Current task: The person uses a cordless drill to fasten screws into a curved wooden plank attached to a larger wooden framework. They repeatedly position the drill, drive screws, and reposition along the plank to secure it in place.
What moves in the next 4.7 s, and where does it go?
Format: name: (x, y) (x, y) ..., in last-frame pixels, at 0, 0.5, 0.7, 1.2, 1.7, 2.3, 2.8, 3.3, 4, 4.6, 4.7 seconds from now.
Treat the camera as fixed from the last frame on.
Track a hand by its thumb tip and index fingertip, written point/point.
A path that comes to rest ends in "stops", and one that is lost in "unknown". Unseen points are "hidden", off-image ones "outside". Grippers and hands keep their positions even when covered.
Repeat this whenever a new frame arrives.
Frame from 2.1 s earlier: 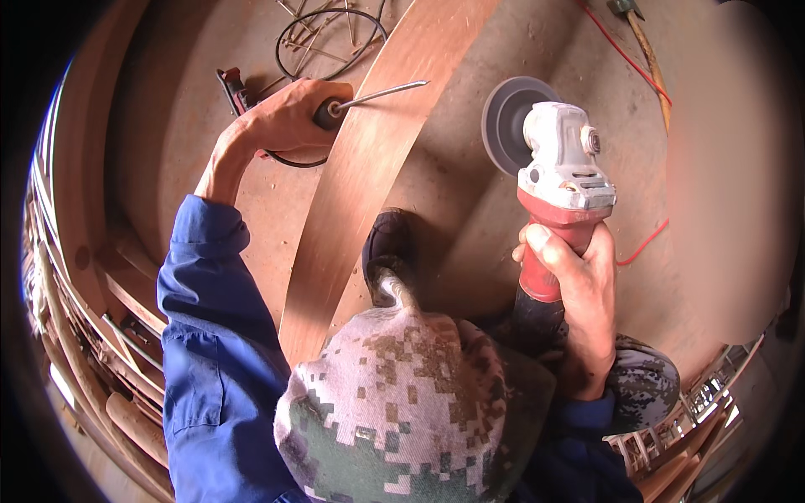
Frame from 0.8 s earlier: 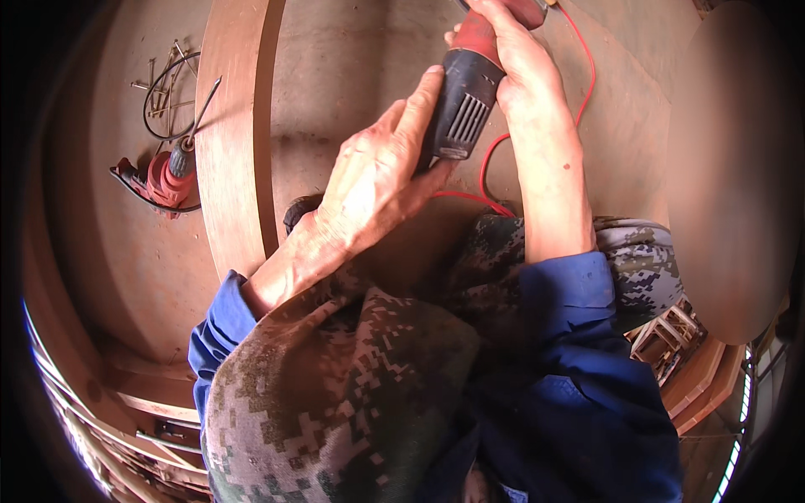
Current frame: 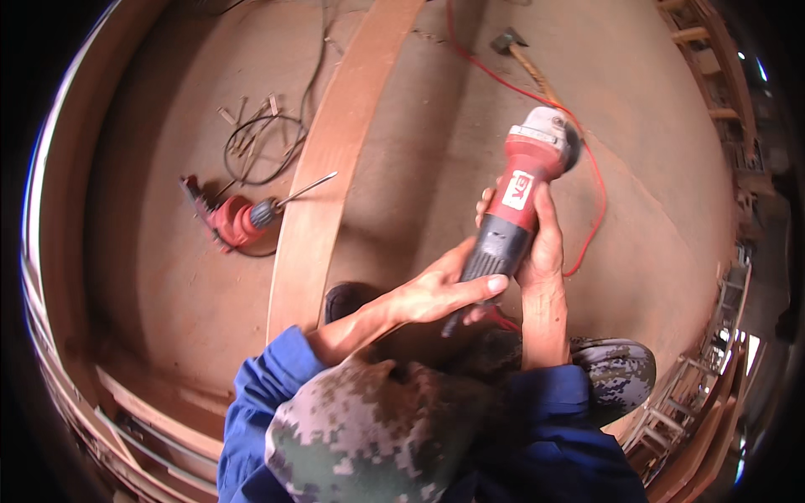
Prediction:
red electric drill: (237, 220) (229, 224) (237, 222) (82, 283) hidden hidden hidden hidden hidden hidden hidden
red and silver angle grinder: (519, 195) (543, 205) (550, 208) (540, 218) (593, 192) (593, 192) hidden hidden hidden hidden hidden
left hand: (507, 281)/(504, 262) (264, 239)/(256, 196) (275, 221)/(265, 203) unknown
right hand: (543, 183)/(499, 177) (522, 199)/(537, 207) (532, 205)/(553, 218) (520, 221)/(542, 226) (604, 418)/(605, 261) unknown

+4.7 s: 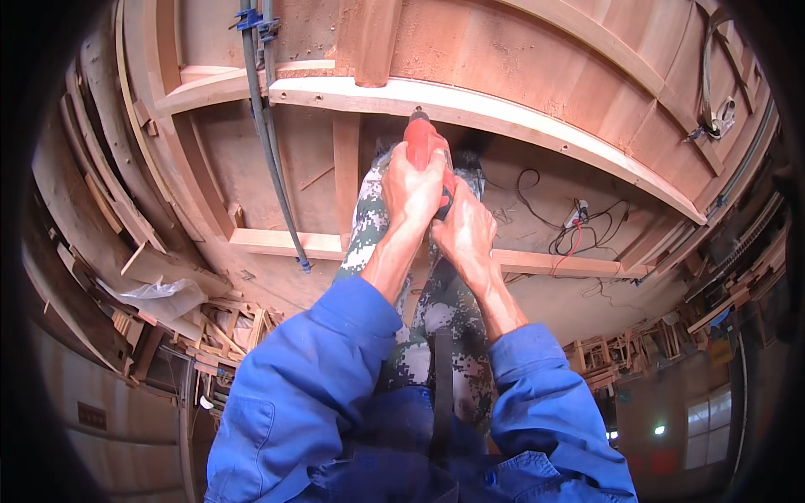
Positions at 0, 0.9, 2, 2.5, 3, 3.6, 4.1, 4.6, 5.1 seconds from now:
red electric drill: (425, 151) (426, 152) (468, 397) outside (525, 462) (518, 458) (512, 463) (483, 487) (446, 246)
left hand: (439, 151)/(409, 144) (416, 147)/(403, 151) (540, 338)/(534, 306) outside/(586, 486) (582, 456)/(586, 432) (577, 452)/(580, 430) (591, 444)/(589, 424) outside (425, 163)/(450, 187)
right hand: (441, 218)/(454, 191) (450, 204)/(461, 174) (480, 397)/(535, 374) (613, 498)/(620, 500) (608, 434)/(620, 429) (603, 447)/(615, 441) (612, 464)/(632, 457) (509, 442)/(534, 462) (461, 311)/(485, 266)

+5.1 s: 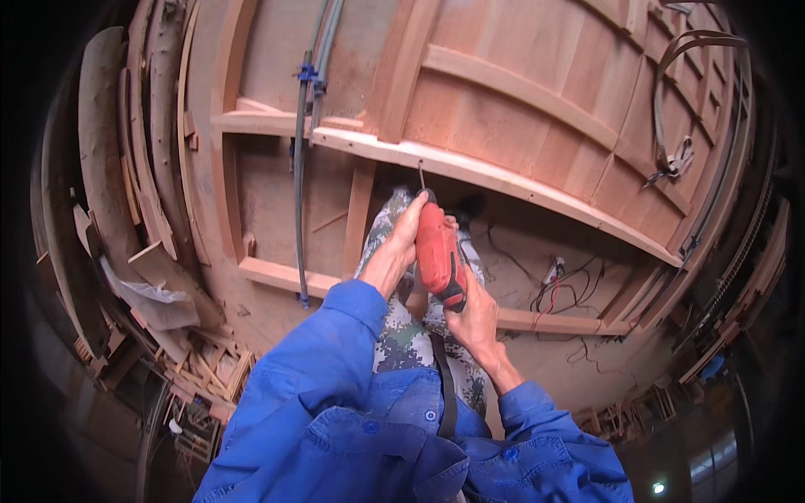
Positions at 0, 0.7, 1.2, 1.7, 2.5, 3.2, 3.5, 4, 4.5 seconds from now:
red electric drill: (436, 251) (434, 217) (431, 188) (429, 193) (427, 191) stops
left hand: (424, 192)/(441, 211) (423, 175)/(438, 191) (444, 182)/(426, 181) (429, 184)/(423, 185) (421, 179)/(425, 182) stops
right hand: (449, 304)/(466, 264) (443, 258)/(456, 225) (445, 233)/(450, 215) (450, 230)/(452, 211) (450, 227)/(452, 204) (452, 222)/(453, 201) stops

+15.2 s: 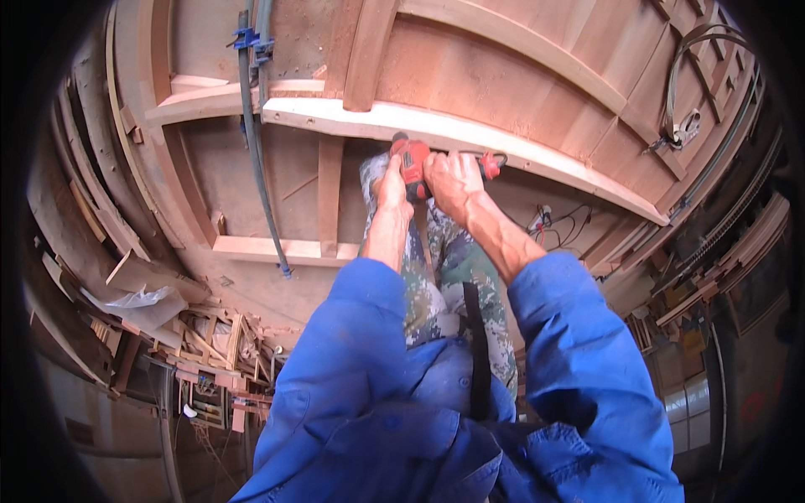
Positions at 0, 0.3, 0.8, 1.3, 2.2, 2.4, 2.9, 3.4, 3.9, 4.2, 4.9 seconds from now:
right hand: (441, 181)/(439, 168) (452, 196)/(447, 177) (441, 184)/(440, 171) (441, 181)/(439, 169) (451, 194)/(447, 177) (442, 179)/(440, 167) (442, 182)/(440, 170) (441, 184)/(440, 172) (448, 196)/(444, 179) (446, 185)/(443, 171) (441, 187)/(440, 170)

